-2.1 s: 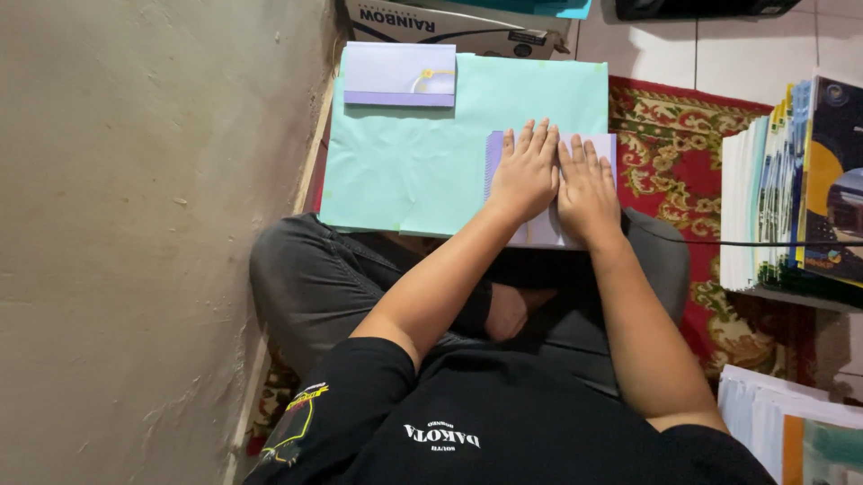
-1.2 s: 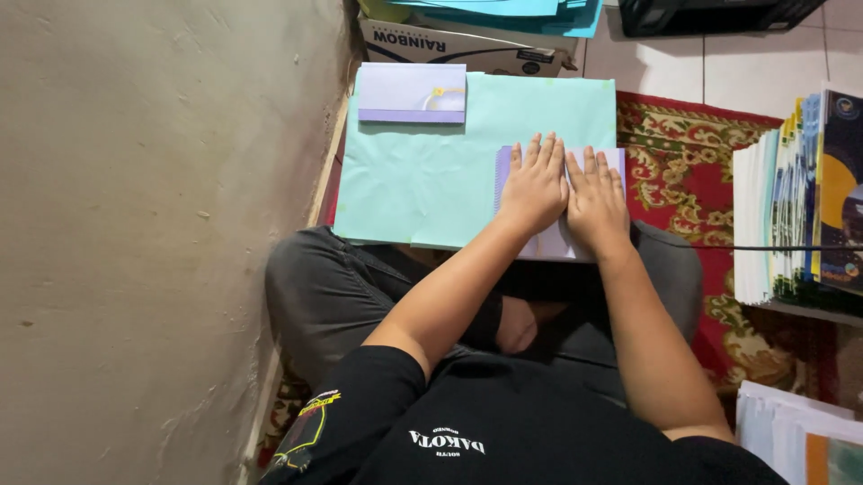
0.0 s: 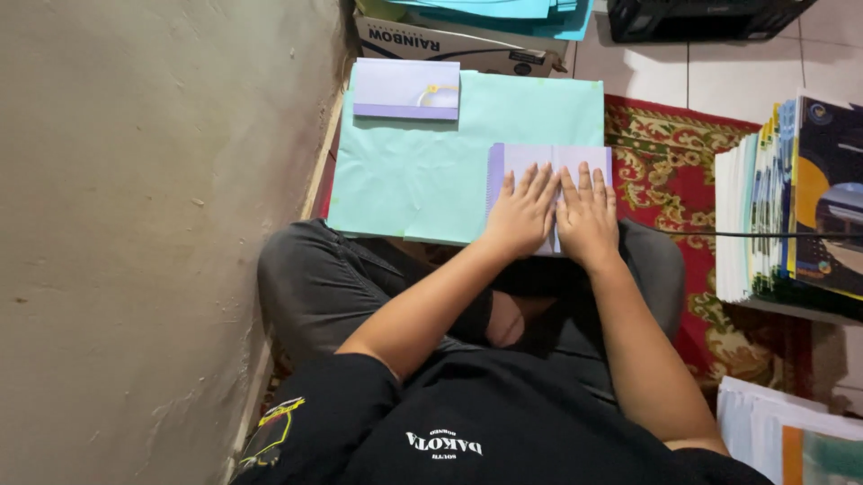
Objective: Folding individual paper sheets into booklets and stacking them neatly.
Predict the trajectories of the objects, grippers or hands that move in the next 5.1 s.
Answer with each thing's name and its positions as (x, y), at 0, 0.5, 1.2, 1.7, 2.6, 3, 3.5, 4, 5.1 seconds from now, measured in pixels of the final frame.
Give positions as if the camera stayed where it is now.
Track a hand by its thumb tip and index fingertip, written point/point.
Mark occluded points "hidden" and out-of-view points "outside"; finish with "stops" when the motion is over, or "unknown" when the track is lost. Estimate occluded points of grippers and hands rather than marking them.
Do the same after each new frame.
left hand: (554, 209)/(558, 176) (559, 183)/(563, 148) (554, 182)/(556, 144) (553, 180)/(553, 143) (555, 179)/(558, 144) (552, 177)/(551, 144) (557, 181)/(564, 150) (549, 176)/(553, 145) (559, 163)/(558, 131)
right hand: (560, 205)/(563, 171) (564, 222)/(565, 184) (562, 208)/(561, 174) (562, 217)/(559, 184) (562, 200)/(561, 165) (562, 199)/(562, 166) (563, 209)/(562, 175) (561, 227)/(560, 193) (560, 230)/(562, 196)

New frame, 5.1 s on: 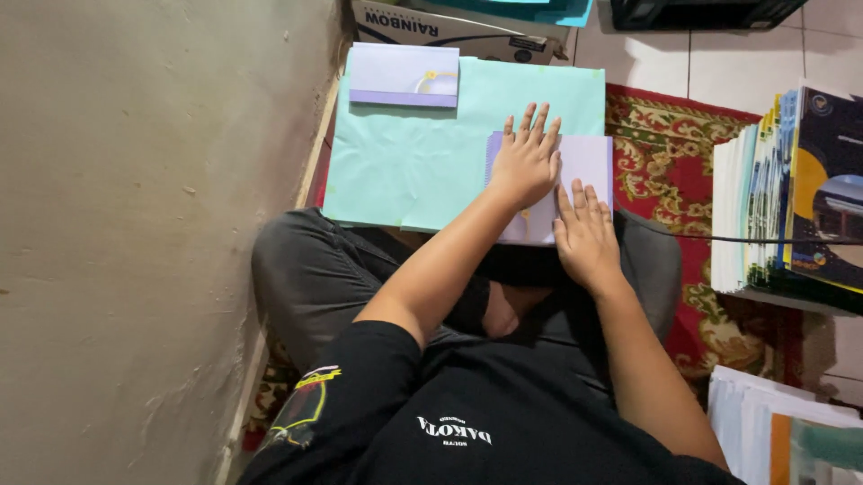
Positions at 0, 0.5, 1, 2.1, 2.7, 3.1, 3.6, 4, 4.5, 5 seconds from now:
lavender printed paper sheet: (525, 189) (523, 190) (523, 189) (403, 171) stops
lavender printed paper sheet: hidden hidden hidden (556, 189) (553, 188) (557, 190) (560, 175) (563, 175) (526, 187) (518, 189)
left hand: (558, 156)/(557, 123) (550, 218)/(551, 178) (547, 223)/(562, 191) (464, 239)/(445, 189) (557, 213)/(562, 173) (560, 210)/(560, 169) (563, 200)/(556, 162) (559, 199)/(553, 167) (532, 186)/(515, 134) (545, 180)/(557, 143)
right hand: (557, 223)/(559, 189) (555, 169)/(555, 138) (568, 199)/(568, 167) (565, 198)/(573, 167) (569, 202)/(583, 172) (589, 204)/(618, 185) (563, 208)/(565, 178) (552, 214)/(564, 180) (539, 216)/(545, 186) (541, 224)/(550, 183)

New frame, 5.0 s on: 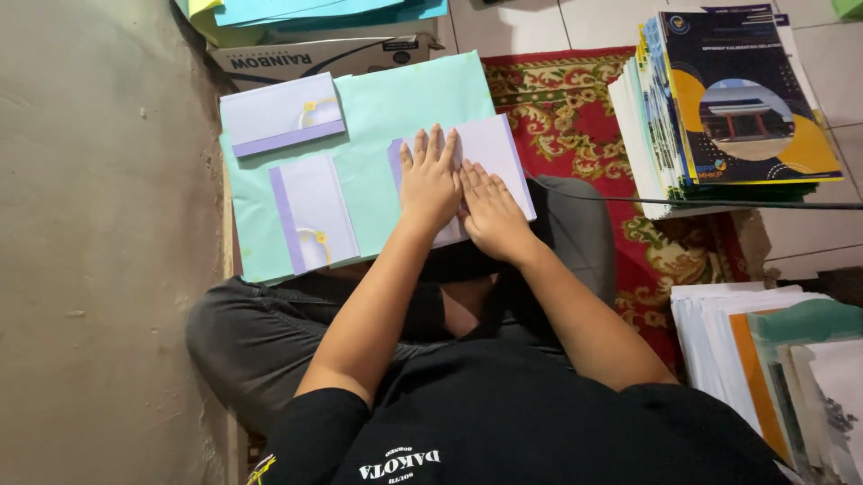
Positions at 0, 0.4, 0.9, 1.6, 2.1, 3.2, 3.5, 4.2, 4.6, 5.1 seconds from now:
right hand: (467, 215)/(461, 173) (472, 204)/(458, 166) (461, 173)/(455, 139) (463, 164)/(453, 133) (472, 179)/(457, 147) (476, 193)/(464, 158) (473, 185)/(461, 151) (470, 184)/(462, 151) (468, 175)/(461, 142) (474, 189)/(465, 157)

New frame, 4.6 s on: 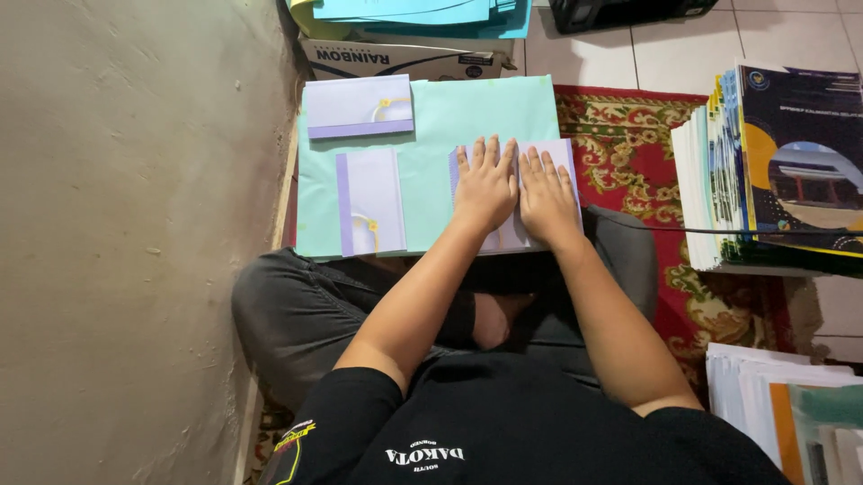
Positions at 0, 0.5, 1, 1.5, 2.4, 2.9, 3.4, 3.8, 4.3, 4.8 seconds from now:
right hand: (524, 189)/(521, 157) (527, 204)/(524, 172) (528, 210)/(524, 177) (525, 196)/(519, 163) (527, 204)/(521, 170) (528, 208)/(521, 173) (526, 205)/(520, 169) stops

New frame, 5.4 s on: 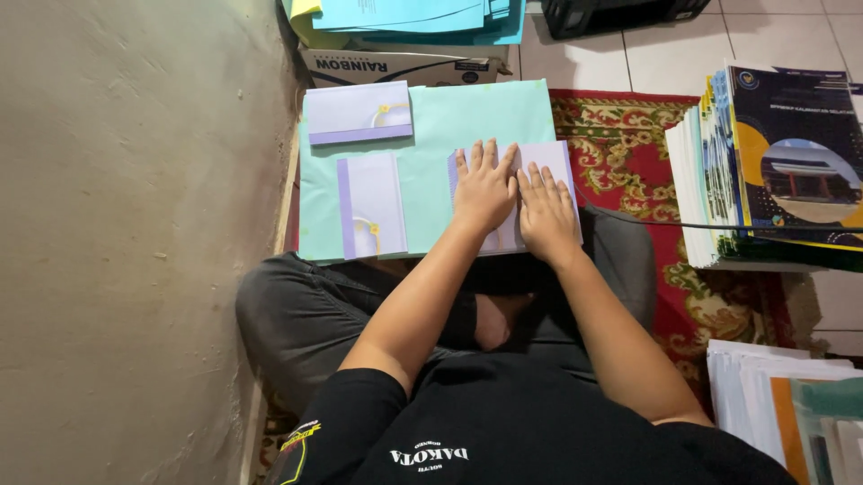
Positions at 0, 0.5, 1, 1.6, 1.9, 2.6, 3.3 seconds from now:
right hand: (525, 206)/(518, 173) (523, 204)/(518, 171) (520, 187)/(516, 156) (517, 184)/(509, 154) (525, 220)/(516, 187) (526, 213)/(521, 178) (523, 221)/(521, 187)

